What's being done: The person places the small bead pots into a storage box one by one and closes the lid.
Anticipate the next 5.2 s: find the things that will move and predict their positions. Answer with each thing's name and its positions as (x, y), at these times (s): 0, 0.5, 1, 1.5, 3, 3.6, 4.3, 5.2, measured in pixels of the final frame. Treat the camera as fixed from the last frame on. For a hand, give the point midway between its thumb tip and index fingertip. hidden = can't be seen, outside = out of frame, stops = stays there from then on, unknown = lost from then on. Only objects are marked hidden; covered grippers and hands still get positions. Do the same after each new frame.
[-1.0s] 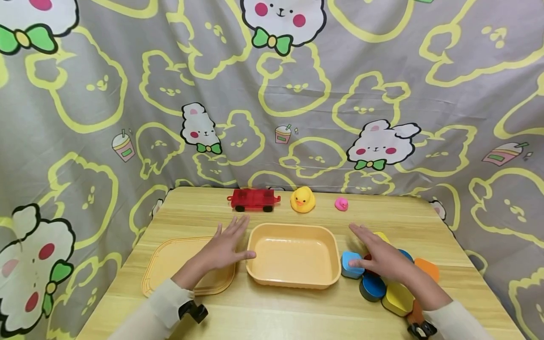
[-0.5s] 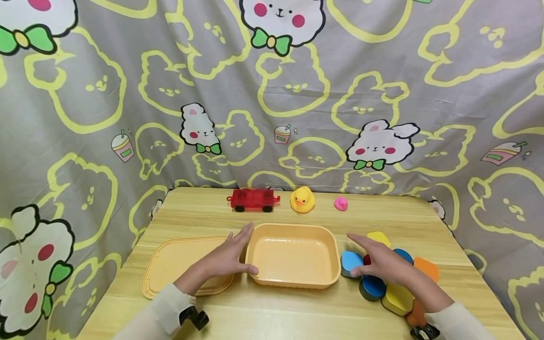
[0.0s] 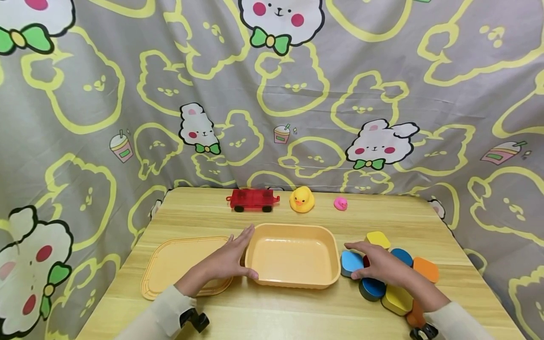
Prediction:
light blue square bead pot: (351, 264) (352, 263) (355, 247) (332, 236) (267, 243) stops
right hand: (348, 262) (348, 263) (350, 246) (328, 237) (262, 244) (260, 243) (273, 239) (321, 234)

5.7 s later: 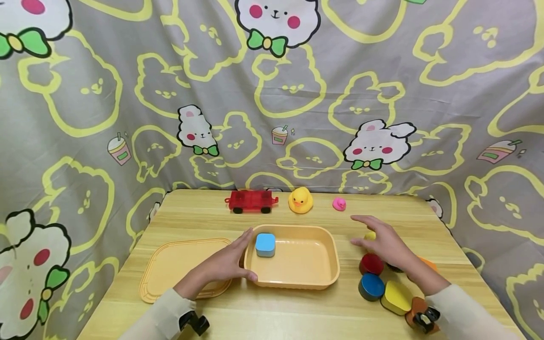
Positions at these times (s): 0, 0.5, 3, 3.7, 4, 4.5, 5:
yellow square bead pot: (371, 238) (371, 238) (328, 232) (291, 249) (279, 255) (271, 265) (273, 267)
right hand: (353, 230) (372, 233) (323, 233) (285, 253) (273, 258) (265, 270) (273, 270)

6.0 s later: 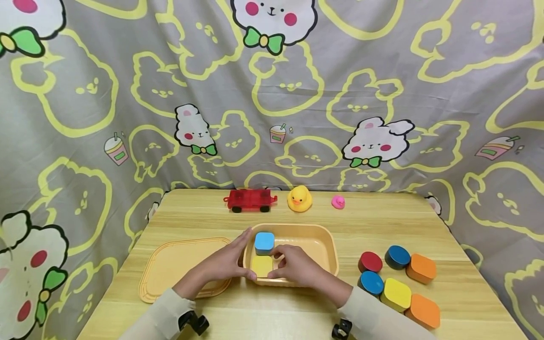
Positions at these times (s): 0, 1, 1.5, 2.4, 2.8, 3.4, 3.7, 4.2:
red round bead pot: (370, 263) (370, 263) (370, 263) (369, 262) (366, 255) (344, 237) (325, 236) (302, 237)
right hand: (269, 268) (339, 244) (364, 247) (365, 259) (363, 253) (342, 233) (322, 234) (298, 236)

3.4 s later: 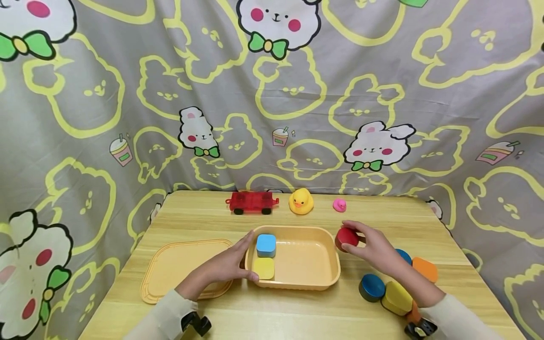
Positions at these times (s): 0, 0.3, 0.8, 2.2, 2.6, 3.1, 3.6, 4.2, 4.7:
red round bead pot: (346, 239) (328, 238) (304, 239) (287, 246) stops
right hand: (344, 235) (324, 236) (300, 238) (283, 246) (288, 244) (301, 243) (326, 246) (359, 262) (366, 281)

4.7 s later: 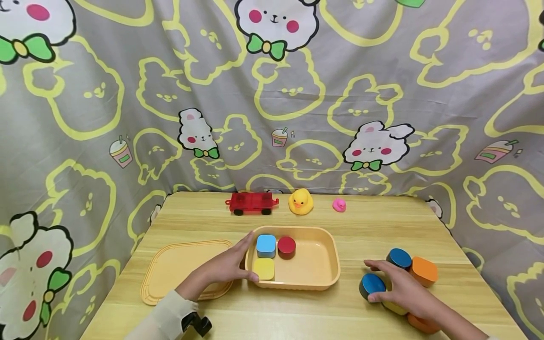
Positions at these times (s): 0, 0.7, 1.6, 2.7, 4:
blue round bead pot: (372, 287) (371, 284) (335, 257) (291, 267) (287, 270)
right hand: (366, 281) (364, 284) (330, 258) (287, 269) (289, 269)

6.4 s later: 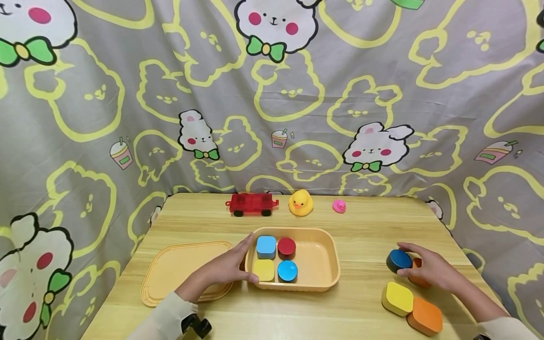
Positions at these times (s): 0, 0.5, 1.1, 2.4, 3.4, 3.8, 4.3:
blue round bead pot: (399, 262) (398, 261) (388, 249) (324, 240) (307, 248) stops
right hand: (399, 261) (398, 261) (386, 249) (322, 241) (304, 250) (303, 250) (312, 245)

